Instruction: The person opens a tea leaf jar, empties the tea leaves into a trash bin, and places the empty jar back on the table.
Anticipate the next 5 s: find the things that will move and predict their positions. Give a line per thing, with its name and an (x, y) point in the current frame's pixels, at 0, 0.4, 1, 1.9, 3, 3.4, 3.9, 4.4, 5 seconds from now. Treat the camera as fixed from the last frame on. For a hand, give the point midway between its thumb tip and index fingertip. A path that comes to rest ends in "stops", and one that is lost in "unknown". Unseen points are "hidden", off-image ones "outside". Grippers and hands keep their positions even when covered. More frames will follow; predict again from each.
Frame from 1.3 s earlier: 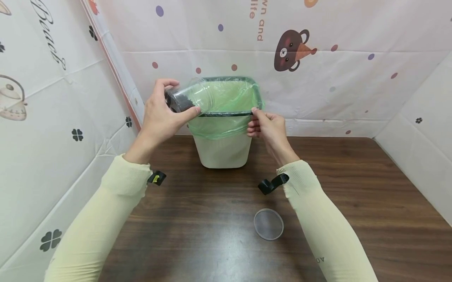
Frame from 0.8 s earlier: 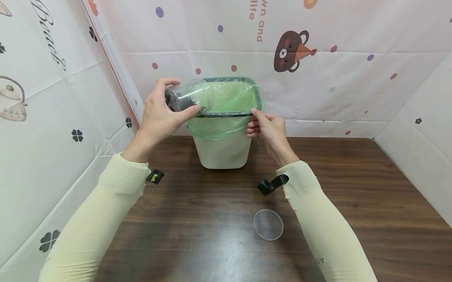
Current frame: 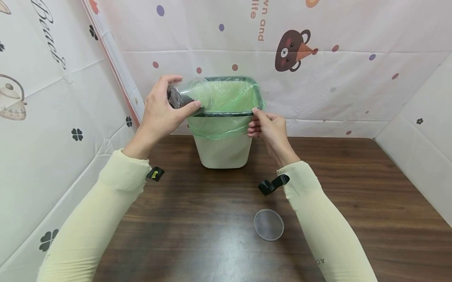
clear plastic jar: (191, 95) (192, 94) (194, 94) (194, 92) (196, 92) (196, 92) (197, 91) (201, 89) (202, 88)
dark tea leaves: (182, 99) (182, 99) (187, 99) (190, 99) (193, 101) (194, 101) (198, 104) (203, 105) hidden
left hand: (190, 88) (192, 87) (194, 84) (195, 82) (195, 81) (196, 81) (199, 78) (203, 75) (206, 75)

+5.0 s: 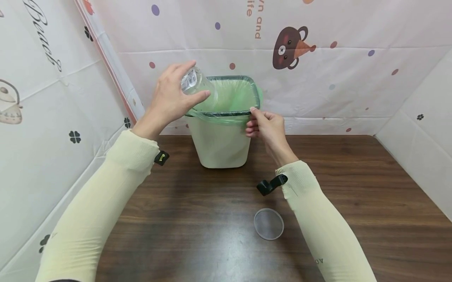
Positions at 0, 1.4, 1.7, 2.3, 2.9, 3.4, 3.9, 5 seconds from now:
clear plastic jar: (198, 88) (191, 86) (188, 87) (187, 91) (186, 95) (188, 99) (186, 105) (184, 121)
left hand: (202, 74) (193, 74) (188, 76) (184, 84) (188, 90) (186, 95) (181, 105) (184, 116)

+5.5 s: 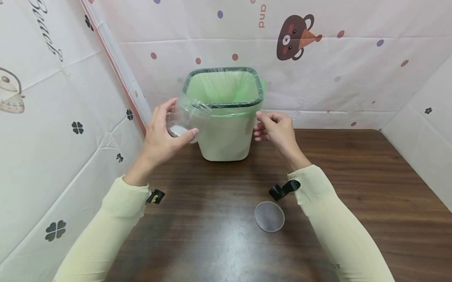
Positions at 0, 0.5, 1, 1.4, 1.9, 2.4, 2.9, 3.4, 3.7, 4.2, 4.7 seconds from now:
clear plastic jar: (187, 120) (189, 127) (195, 138) (198, 144) (201, 151) (202, 156) (203, 162) (208, 170) (208, 172) (210, 177) (211, 183)
left hand: (188, 114) (189, 123) (194, 135) (197, 141) (200, 150) (200, 154) (201, 161) (205, 170) (205, 171) (207, 176) (210, 182)
right hand: (258, 115) (261, 118) (262, 122) (264, 125) (266, 126) (267, 129) (267, 131) (268, 133) (268, 136) (268, 138) (268, 140)

